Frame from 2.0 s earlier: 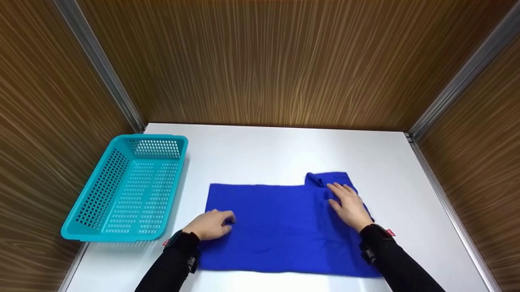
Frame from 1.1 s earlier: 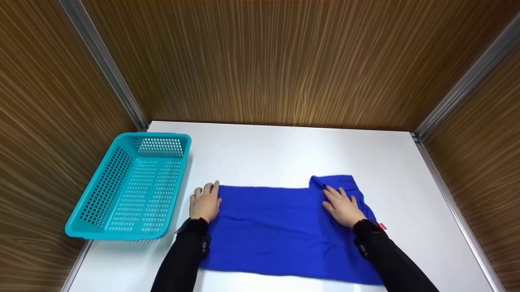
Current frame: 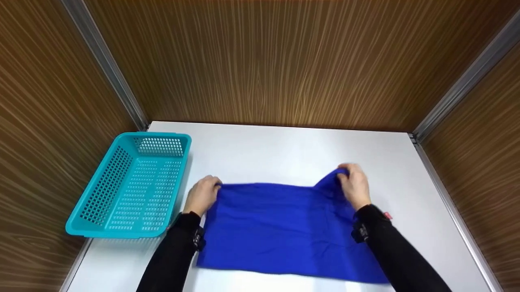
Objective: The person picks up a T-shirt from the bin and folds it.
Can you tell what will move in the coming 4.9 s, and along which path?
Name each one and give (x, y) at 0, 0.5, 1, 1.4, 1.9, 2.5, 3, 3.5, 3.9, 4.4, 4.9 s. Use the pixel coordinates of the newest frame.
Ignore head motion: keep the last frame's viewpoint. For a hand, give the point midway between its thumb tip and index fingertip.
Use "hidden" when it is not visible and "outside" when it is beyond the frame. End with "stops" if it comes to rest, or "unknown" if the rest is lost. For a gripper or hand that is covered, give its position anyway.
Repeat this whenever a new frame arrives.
blue T-shirt: (289, 228) (292, 210) (291, 219) (290, 220) (290, 221) (292, 225) (290, 223) (294, 222) (301, 199) (305, 200) (313, 196)
left hand: (225, 185) (223, 172) (223, 190) (222, 198) (217, 198) (218, 208) (239, 210) (240, 214) (249, 222) (254, 227) (274, 246)
right hand: (344, 167) (352, 149) (346, 188) (342, 217) (341, 234) (334, 251) (338, 218) (333, 233) (335, 195) (317, 203) (307, 208)

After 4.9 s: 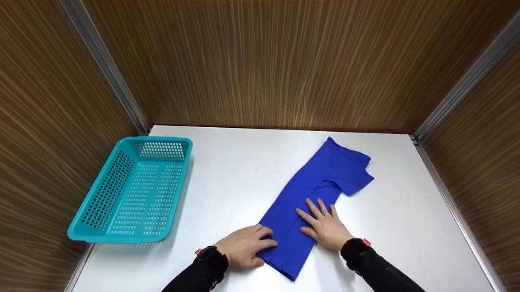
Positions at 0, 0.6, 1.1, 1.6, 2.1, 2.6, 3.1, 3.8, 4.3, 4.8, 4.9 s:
blue T-shirt: (314, 200) (329, 198) (330, 201) (330, 189) (330, 194) (319, 212) (321, 210) (320, 208) stops
left hand: (275, 250) (291, 246) (306, 247) (309, 237) (304, 231) (302, 232) (300, 212) (303, 205) (301, 211) (293, 241) (291, 238)
right hand: (309, 212) (338, 207) (325, 225) (321, 245) (340, 241) (339, 240) (343, 226) (339, 211) (340, 213) (331, 251) (332, 250)

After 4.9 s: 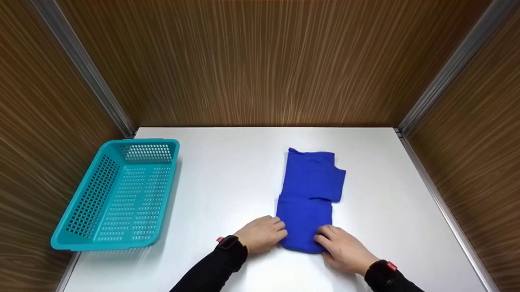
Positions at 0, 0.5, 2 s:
left hand: (283, 234) (283, 223) unknown
right hand: (323, 244) (328, 229) unknown

